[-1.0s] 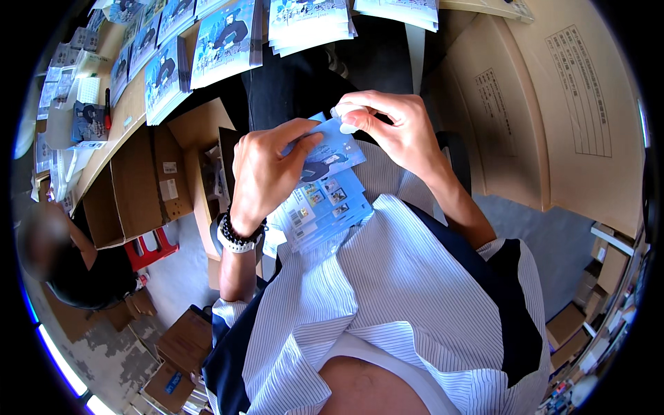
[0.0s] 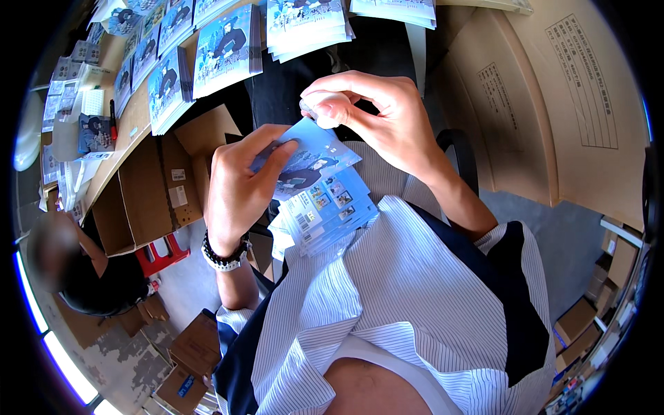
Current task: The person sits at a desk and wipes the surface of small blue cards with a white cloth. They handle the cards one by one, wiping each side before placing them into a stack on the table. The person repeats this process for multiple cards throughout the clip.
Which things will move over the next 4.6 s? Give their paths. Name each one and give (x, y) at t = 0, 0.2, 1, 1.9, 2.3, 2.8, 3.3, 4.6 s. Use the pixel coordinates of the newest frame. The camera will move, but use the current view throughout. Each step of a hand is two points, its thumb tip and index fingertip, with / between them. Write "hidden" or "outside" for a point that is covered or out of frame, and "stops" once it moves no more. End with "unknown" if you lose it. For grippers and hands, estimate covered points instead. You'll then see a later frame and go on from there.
small white cloth: (323, 112) (320, 115) (317, 100) (319, 112) (327, 114) (326, 115) (324, 117) (363, 137)
blue illustrated card: (308, 159) (309, 159) (309, 155) (309, 161) (311, 160) (310, 165) (306, 154) (222, 52)
left hand: (289, 148)/(290, 136) (292, 147)/(291, 135) (292, 146)/(291, 133) (293, 149)/(291, 138) (297, 150)/(296, 138) (297, 150)/(296, 138) (284, 138)/(284, 126) (307, 147)/(293, 124)
right hand: (319, 115)/(308, 96) (317, 116)/(304, 97) (313, 107)/(301, 89) (312, 112)/(301, 100) (319, 109)/(308, 106) (319, 109)/(309, 108) (318, 118)/(310, 107) (361, 134)/(352, 128)

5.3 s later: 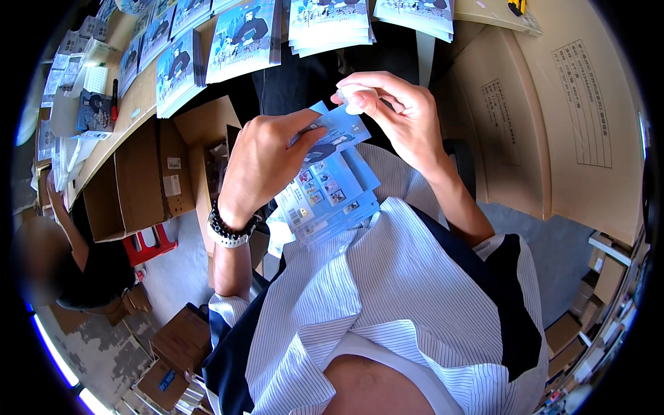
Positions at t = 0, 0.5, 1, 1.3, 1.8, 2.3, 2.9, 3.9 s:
small white cloth: (353, 99) (361, 149) (387, 124) (381, 124) (354, 113) (356, 113) (365, 139) (360, 138)
blue illustrated card: (330, 135) (238, 107) (242, 40) stops
blue illustrated card: hidden (300, 140) (309, 134) (305, 127) (338, 142) (337, 145) (339, 174) (337, 180)
left hand: (318, 134)/(316, 124) (218, 97)/(224, 101) (313, 148)/(306, 130) (303, 124)/(289, 104) (326, 145)/(323, 139) (322, 145)/(322, 139) (329, 162)/(331, 153) (325, 168)/(323, 160)
right hand: (354, 103)/(343, 84) (367, 151)/(360, 141) (387, 120)/(380, 112) (381, 120)/(374, 112) (354, 119)/(344, 104) (353, 120)/(344, 101) (365, 140)/(357, 120) (359, 135)/(347, 120)

